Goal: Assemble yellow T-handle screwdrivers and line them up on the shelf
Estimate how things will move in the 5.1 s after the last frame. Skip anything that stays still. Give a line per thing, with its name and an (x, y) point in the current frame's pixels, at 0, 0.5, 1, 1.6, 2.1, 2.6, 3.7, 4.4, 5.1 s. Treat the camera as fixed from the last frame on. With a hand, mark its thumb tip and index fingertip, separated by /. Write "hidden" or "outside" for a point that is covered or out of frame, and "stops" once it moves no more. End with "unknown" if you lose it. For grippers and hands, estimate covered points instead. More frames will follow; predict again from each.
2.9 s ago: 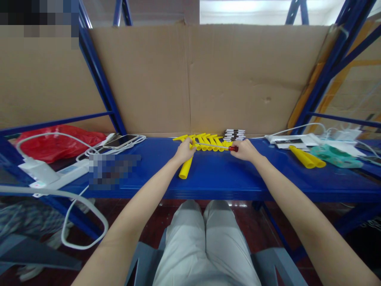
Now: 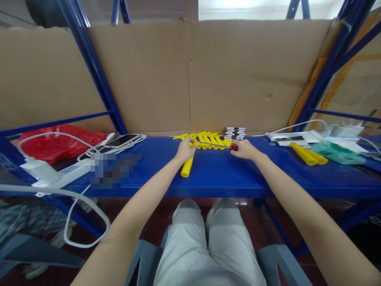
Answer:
right hand: (231, 150)/(231, 149) (232, 151)/(231, 149) (232, 151)/(233, 150) (232, 150)/(232, 150) (232, 150)/(233, 151) (233, 149)/(232, 148) (224, 158)/(230, 154) (223, 158)/(229, 156) (208, 147)/(208, 147)

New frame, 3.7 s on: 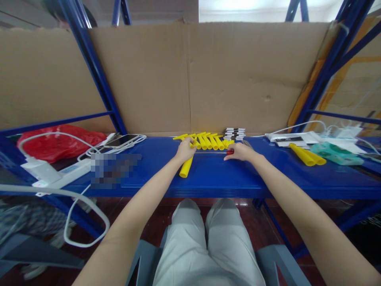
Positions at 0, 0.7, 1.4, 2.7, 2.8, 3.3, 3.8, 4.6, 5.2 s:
right hand: (223, 158)/(230, 154) (222, 158)/(229, 157) (208, 147)/(208, 147) (201, 144)/(201, 146) (201, 144)/(201, 146) (202, 144)/(200, 146) (203, 144)/(202, 146) (245, 138)/(244, 139) (246, 148)/(245, 149)

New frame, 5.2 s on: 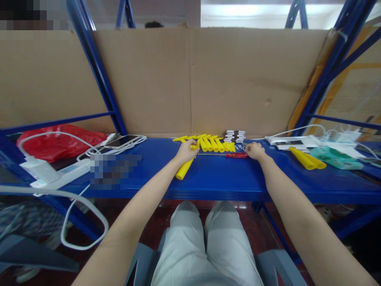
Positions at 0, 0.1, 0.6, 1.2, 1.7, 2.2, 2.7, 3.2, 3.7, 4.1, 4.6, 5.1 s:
yellow T-shaped tool handle: (186, 164) (186, 165) (186, 165) (187, 164) (207, 158) (239, 150) (193, 136) (188, 148) (198, 153) stops
thin metal blade: hidden hidden hidden hidden hidden hidden hidden (209, 137) (219, 148) (219, 146) (237, 147) (249, 147)
left hand: (197, 149)/(197, 145) (197, 149)/(197, 145) (197, 150)/(198, 146) (197, 149)/(197, 145) (217, 143)/(217, 140) (243, 141)/(243, 140) (202, 131)/(210, 124) (199, 144)/(209, 138) (207, 153)/(217, 151) (208, 151)/(216, 149) stops
right hand: (246, 150)/(245, 152) (246, 150)/(244, 151) (245, 148)/(244, 149) (247, 143)/(245, 144) (248, 143)/(245, 144) (254, 147)/(252, 145) (241, 149)/(238, 152) (242, 148)/(237, 150) unknown

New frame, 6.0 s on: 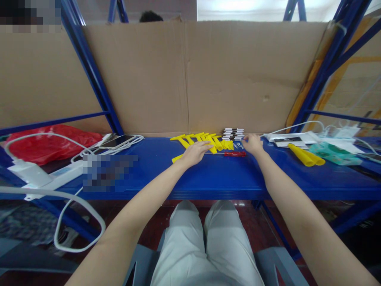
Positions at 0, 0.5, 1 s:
right hand: (243, 140)/(242, 139) (220, 146)/(212, 138) (218, 148)/(208, 142)

